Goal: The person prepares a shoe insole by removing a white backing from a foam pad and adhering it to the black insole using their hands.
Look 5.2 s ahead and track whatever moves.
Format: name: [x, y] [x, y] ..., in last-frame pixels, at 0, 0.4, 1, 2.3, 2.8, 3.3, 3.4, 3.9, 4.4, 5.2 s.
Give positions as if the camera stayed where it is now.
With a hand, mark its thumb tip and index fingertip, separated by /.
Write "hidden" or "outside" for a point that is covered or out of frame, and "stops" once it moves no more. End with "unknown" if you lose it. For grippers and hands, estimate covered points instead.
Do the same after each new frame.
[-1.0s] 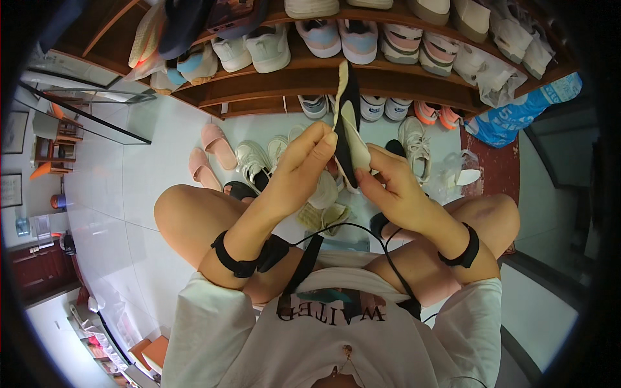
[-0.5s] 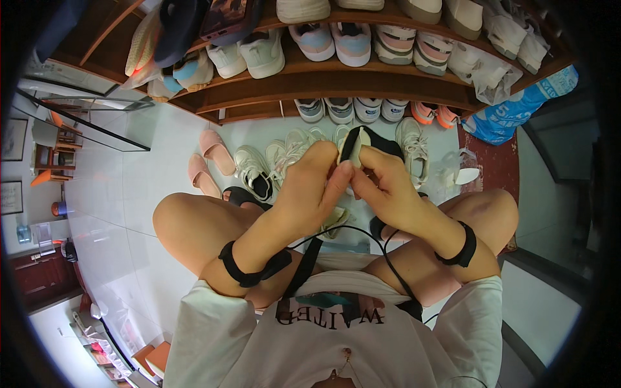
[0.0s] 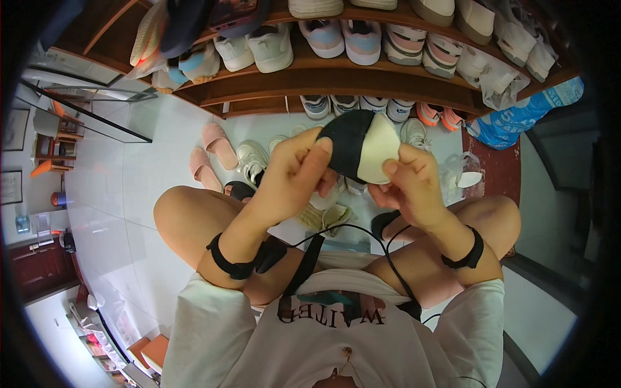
black insole: [351, 145] [353, 155] [361, 166] [322, 162] [320, 167] [340, 162] [339, 161] [335, 161] [325, 156] [297, 165]
cream-white pad backing: [378, 150] [398, 158] [425, 170] [492, 174] [466, 198] [444, 193] [441, 192] [444, 189] stops
left hand: [328, 139]/[337, 160] [311, 132]/[324, 157] [302, 136]/[309, 166] [267, 146]/[279, 166] [289, 151]/[303, 164] [312, 147]/[317, 164] [315, 146]/[320, 163] [305, 152]/[315, 161] [280, 156]/[296, 144] [259, 161]/[288, 137]
right hand: [386, 162]/[372, 168] [423, 168]/[401, 174] [465, 169]/[429, 169] [490, 166]/[496, 170] [456, 182]/[467, 182] [430, 189]/[433, 184] [428, 189]/[431, 184] [449, 183]/[452, 183] [386, 154]/[385, 153] [380, 169]/[388, 169]

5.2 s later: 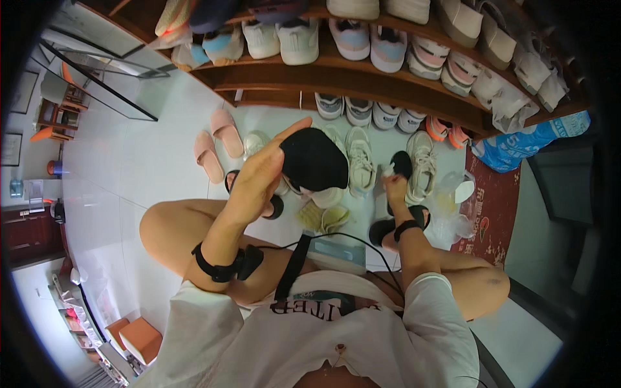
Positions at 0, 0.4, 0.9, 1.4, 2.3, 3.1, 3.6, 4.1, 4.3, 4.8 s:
black insole: [313, 160] [303, 180] [318, 209] [306, 187] [306, 189] [298, 214] [296, 201] [311, 202] [309, 201] [306, 200]
crumpled white wipe: [387, 177] [377, 127] [294, 149] [313, 139] [311, 100] [291, 154] [331, 137] [355, 135] [369, 129] [299, 158]
left hand: [278, 150]/[306, 132] [267, 128]/[310, 133] [276, 120]/[315, 125] [270, 109]/[314, 116] [273, 112]/[324, 118] [294, 121]/[330, 131] [299, 130]/[334, 138] [311, 145]/[340, 155] [306, 141]/[343, 154] [283, 122]/[321, 123]
right hand: [380, 179]/[389, 179] [373, 145]/[384, 126] [304, 161]/[298, 145] [318, 155]/[317, 138] [316, 111]/[312, 97] [293, 154]/[292, 144] [331, 128]/[331, 117] [334, 134]/[338, 131] [354, 119]/[356, 122] [301, 168]/[303, 155]

